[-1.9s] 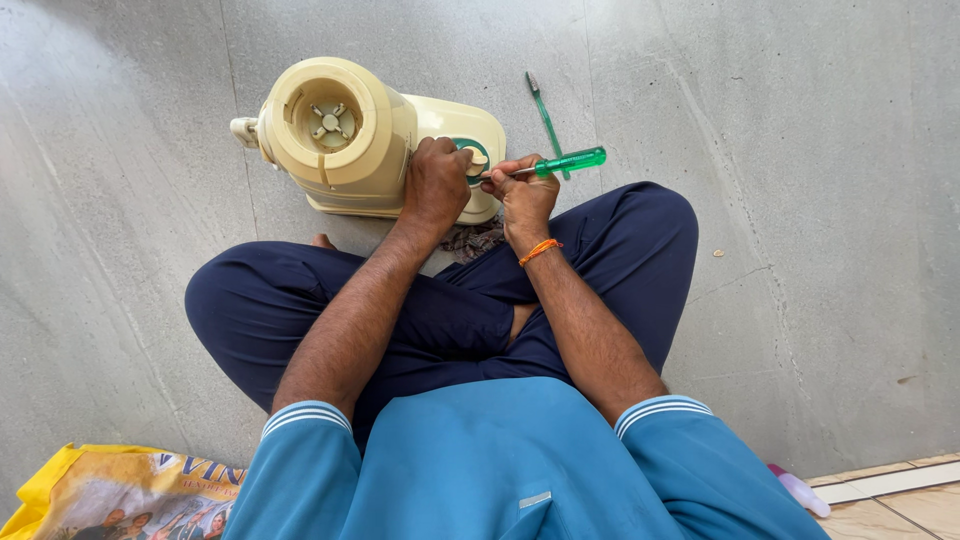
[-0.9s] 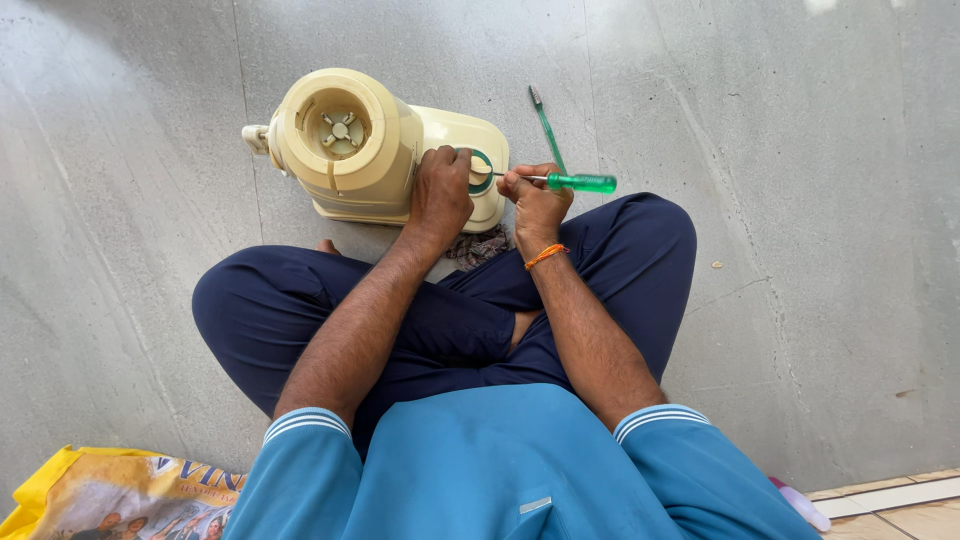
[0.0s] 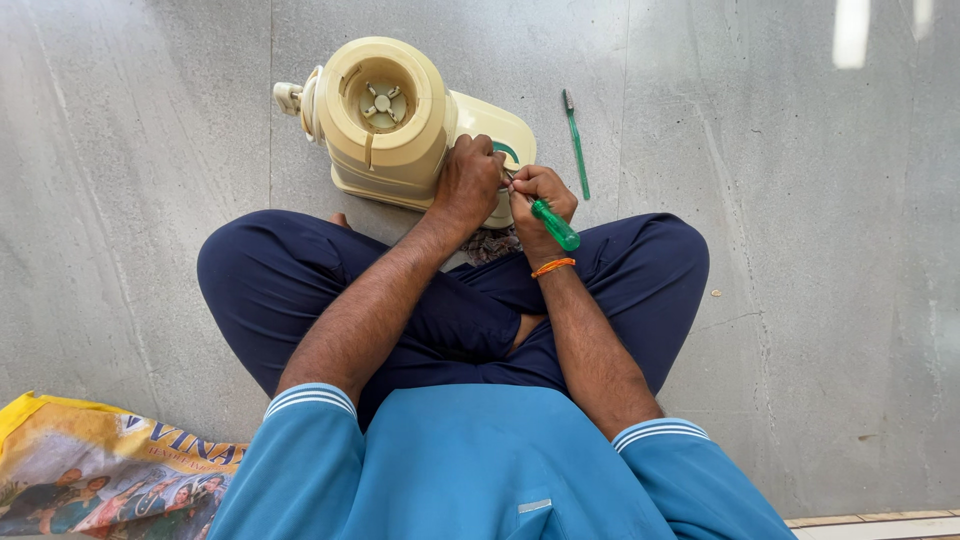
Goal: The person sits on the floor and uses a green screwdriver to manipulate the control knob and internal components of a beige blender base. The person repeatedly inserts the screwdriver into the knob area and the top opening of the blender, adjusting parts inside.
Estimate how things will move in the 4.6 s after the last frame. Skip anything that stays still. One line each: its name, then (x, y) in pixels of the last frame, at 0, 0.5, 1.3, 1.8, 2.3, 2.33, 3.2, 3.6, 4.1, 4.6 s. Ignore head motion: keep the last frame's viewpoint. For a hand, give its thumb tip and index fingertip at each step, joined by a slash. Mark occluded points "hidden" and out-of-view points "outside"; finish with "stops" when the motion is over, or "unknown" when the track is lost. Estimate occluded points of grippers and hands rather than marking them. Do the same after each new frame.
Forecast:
green-handled screwdriver: (538, 208) (536, 211) (536, 212) (539, 208) (533, 212) (530, 211) (540, 209) (531, 212) (527, 213) (516, 212)

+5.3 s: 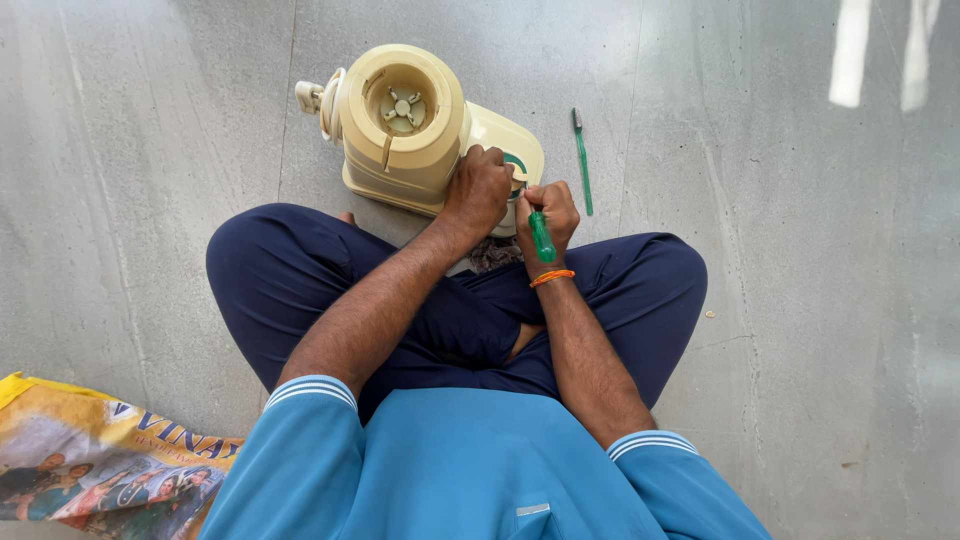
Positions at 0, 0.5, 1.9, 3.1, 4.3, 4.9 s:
green-handled screwdriver: (535, 219) (622, 213) (678, 197) (682, 199) (681, 190) (586, 171)
left hand: (508, 176)/(503, 176) (491, 204)/(502, 159) (601, 222)/(576, 165) (583, 230)/(572, 186) (563, 228)/(549, 193) (503, 222)/(481, 225)
right hand: (527, 190)/(532, 199) (597, 178)/(602, 184) (634, 164)/(644, 167) (638, 166)/(649, 171) (634, 161)/(646, 166) (548, 166)/(557, 164)

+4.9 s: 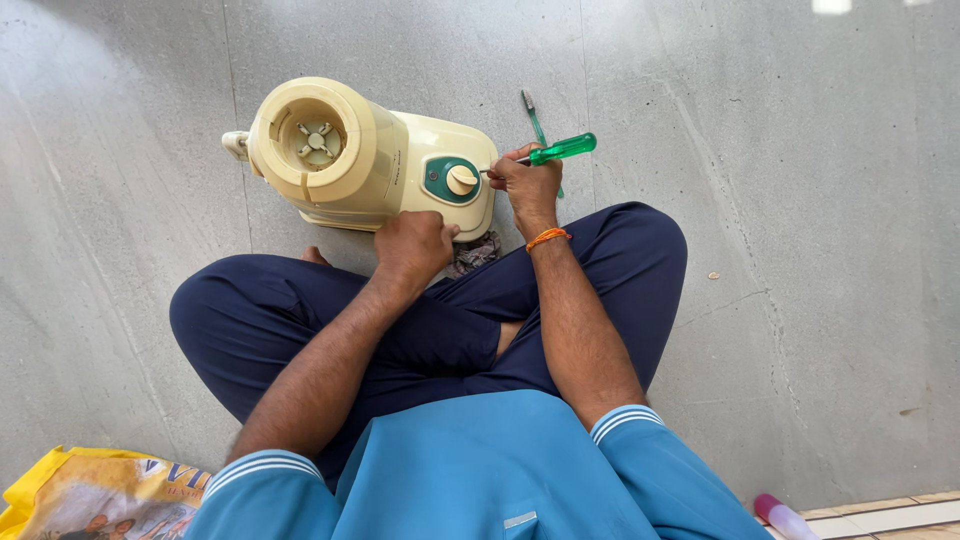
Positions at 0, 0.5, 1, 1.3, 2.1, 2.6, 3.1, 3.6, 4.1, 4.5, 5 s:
green-handled screwdriver: (537, 158) (534, 175) (526, 178) (532, 175) (499, 200) (534, 191) (567, 176) (566, 173) (521, 186) (520, 186) (490, 194)
left hand: (457, 229)/(438, 236) (448, 204)/(426, 206) (446, 203)/(424, 205) (445, 213)/(424, 205) (449, 248)/(422, 229) (447, 243)/(432, 236) (486, 257)/(494, 213) (476, 263)/(472, 219) (479, 283)/(458, 252) (480, 281)/(462, 261) (478, 282)/(462, 262)
right hand: (496, 160)/(505, 157) (491, 177)/(502, 174) (487, 183)/(495, 181) (487, 178)/(497, 179) (455, 194)/(465, 191) (487, 190)/(498, 189) (514, 173)/(524, 174) (513, 173)/(524, 173) (480, 191)/(491, 188) (477, 188)/(487, 187) (449, 188)/(457, 185)

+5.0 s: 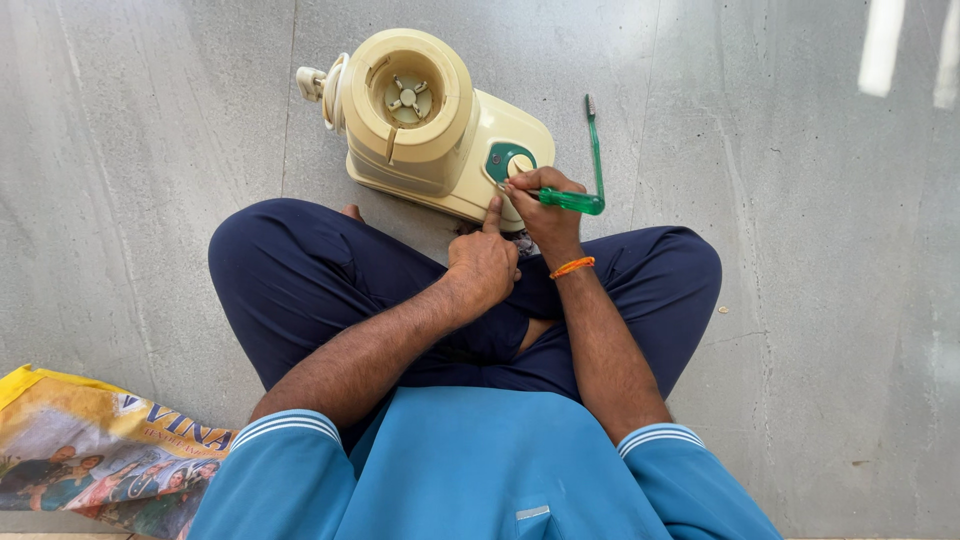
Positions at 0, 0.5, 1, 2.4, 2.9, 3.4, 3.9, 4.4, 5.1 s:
green-handled screwdriver: (547, 197) (570, 197) (623, 187) (542, 162) (535, 152) (535, 139) (528, 144) (538, 129) (557, 119)
left hand: (515, 280)/(498, 258) (514, 276)/(496, 255) (510, 273)/(530, 235) (522, 253)/(508, 230) (514, 269)/(510, 251) (512, 260)/(507, 240) (511, 266)/(509, 247) (516, 255)/(506, 237) (524, 264)/(505, 240)
right hand: (508, 182)/(518, 181) (531, 192)/(541, 191) (572, 184)/(582, 185) (502, 157)/(507, 154) (495, 154)/(500, 150) (493, 146)/(502, 142) (487, 148)/(496, 144) (498, 145)/(506, 141) (513, 136)/(520, 131)

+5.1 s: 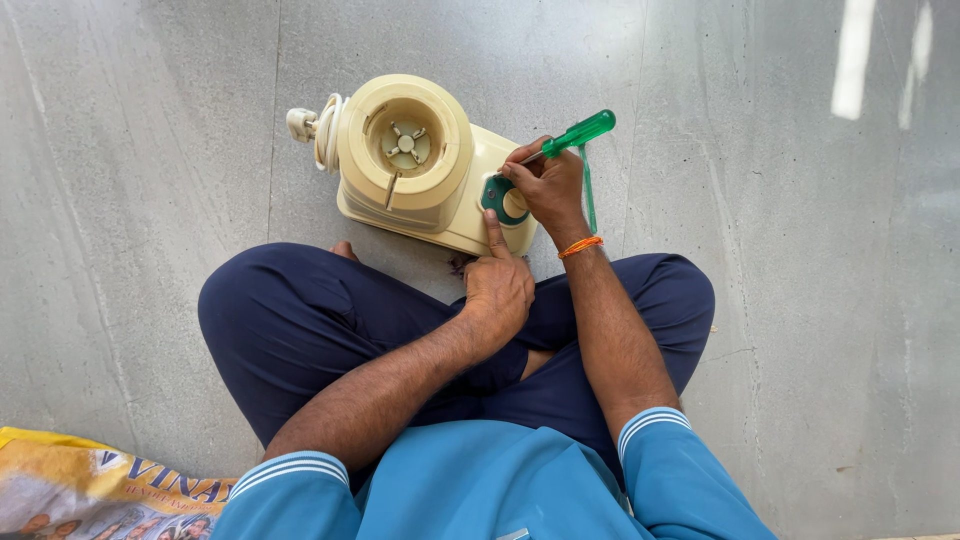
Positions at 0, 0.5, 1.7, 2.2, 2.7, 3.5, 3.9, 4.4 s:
green-handled screwdriver: (552, 147) (569, 153) (579, 158) (560, 153) (538, 147) (518, 118) (524, 146) (526, 144)
right hand: (508, 162)/(515, 158) (521, 165)/(528, 161) (536, 174)/(543, 170) (513, 164)/(520, 162) (499, 167)/(506, 165) (490, 152)/(502, 153) (490, 165)/(501, 169) (489, 165)/(499, 169)

